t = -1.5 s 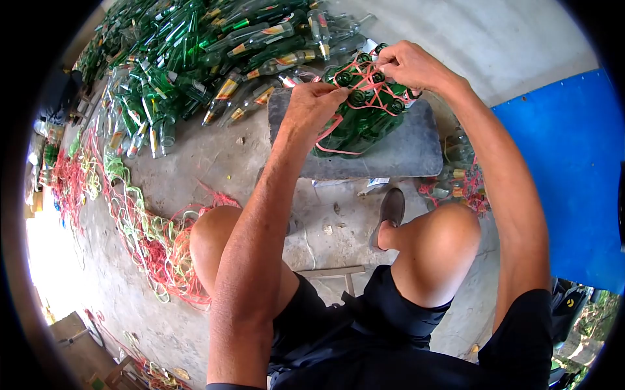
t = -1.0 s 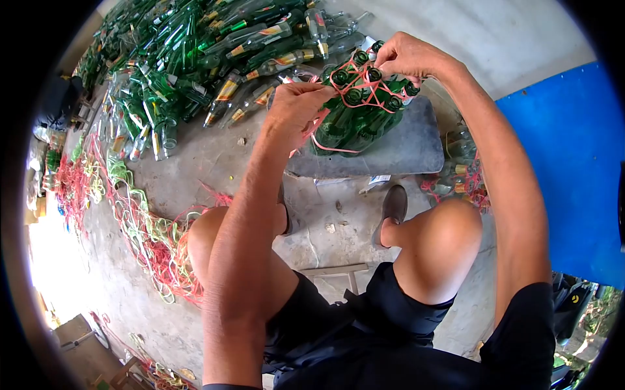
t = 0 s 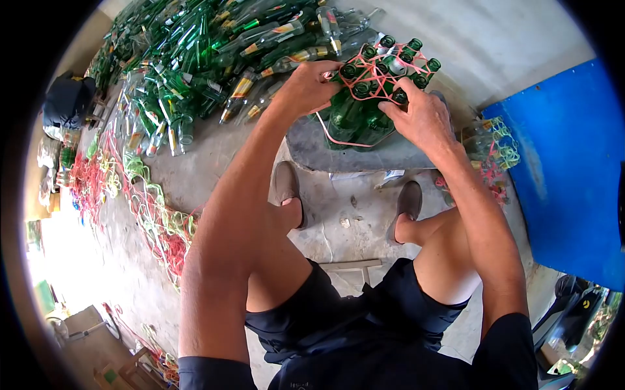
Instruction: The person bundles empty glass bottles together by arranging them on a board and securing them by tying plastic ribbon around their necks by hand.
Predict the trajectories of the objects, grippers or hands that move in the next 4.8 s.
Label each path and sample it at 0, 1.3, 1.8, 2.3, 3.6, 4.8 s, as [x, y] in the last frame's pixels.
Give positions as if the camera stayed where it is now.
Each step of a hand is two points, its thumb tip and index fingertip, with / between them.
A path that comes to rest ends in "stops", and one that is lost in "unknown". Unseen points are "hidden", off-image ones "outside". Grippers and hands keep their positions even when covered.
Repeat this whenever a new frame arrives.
bundle of green glass bottles: [373, 97] [387, 97] [373, 105] [370, 108] [364, 110] [373, 97]
pink plastic ribbon: [373, 82] [393, 88] [369, 101] [363, 102] [334, 100] [359, 110]
left hand: [339, 84]/[348, 69] [379, 113]/[378, 109] [365, 116]/[368, 101] [356, 120]/[359, 102] [326, 115]/[329, 106] [341, 121]/[343, 122]
right hand: [386, 108]/[395, 88] [438, 96]/[435, 81] [382, 110]/[385, 94] [374, 112]/[376, 94] [325, 73]/[325, 58] [371, 118]/[381, 129]

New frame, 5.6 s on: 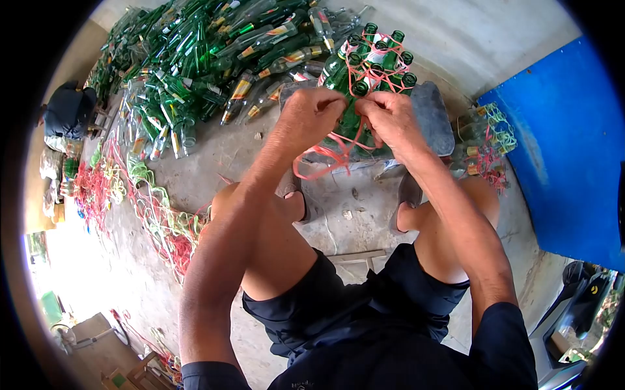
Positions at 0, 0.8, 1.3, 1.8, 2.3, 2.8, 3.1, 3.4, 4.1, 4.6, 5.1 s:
pink plastic ribbon: [350, 132] [397, 130] [419, 145] [450, 163] [441, 155] [393, 104] [393, 96] [387, 84] [374, 90] stops
left hand: [341, 108]/[343, 105] [369, 95]/[376, 90] [369, 95]/[376, 91] [366, 96]/[377, 92] [370, 96]/[379, 94] [372, 93]/[377, 88] [368, 91]/[370, 87] [369, 88]/[367, 83] stops
right hand: [359, 104]/[358, 115] [404, 108]/[397, 123] [447, 145]/[434, 146] [540, 215]/[531, 194] [536, 190]/[550, 177] [407, 116]/[419, 112] [409, 103]/[406, 113] [398, 87]/[398, 96] [388, 75]/[388, 73] [389, 80]/[387, 74] [385, 79]/[383, 81]

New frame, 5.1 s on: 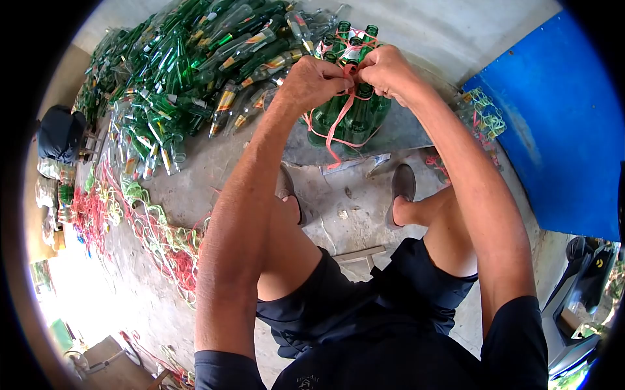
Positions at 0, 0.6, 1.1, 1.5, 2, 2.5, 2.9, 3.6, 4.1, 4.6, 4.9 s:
pink plastic ribbon: [351, 88] [350, 89] [352, 91] [352, 91] [354, 92] [353, 94] [355, 94] [354, 103] [350, 106] [351, 95] [349, 95]

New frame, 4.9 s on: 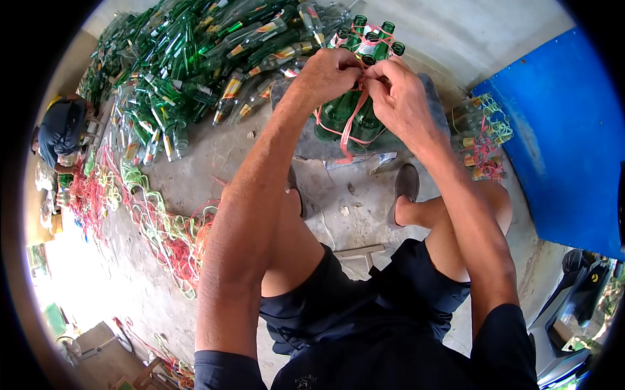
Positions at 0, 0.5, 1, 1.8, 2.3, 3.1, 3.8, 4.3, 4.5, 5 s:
bundle of green glass bottles: [359, 84] [359, 84] [359, 84] [373, 82] [384, 79] [377, 89] [382, 87] stops
pink plastic ribbon: [362, 90] [367, 94] [367, 93] [375, 92] [379, 94] [370, 94] stops
left hand: [357, 71]/[358, 71] [357, 87]/[366, 76] [350, 94]/[364, 78] [354, 93]/[370, 76] [353, 94]/[367, 77] [355, 92]/[368, 75] [357, 92]/[370, 75] stops
right hand: [373, 82]/[373, 79] [375, 112]/[376, 107] [365, 135]/[366, 131] [372, 135]/[376, 133] [373, 145]/[380, 122] outside [498, 263]/[515, 243] [516, 207]/[518, 199] [506, 207]/[507, 201] [499, 211]/[502, 205]

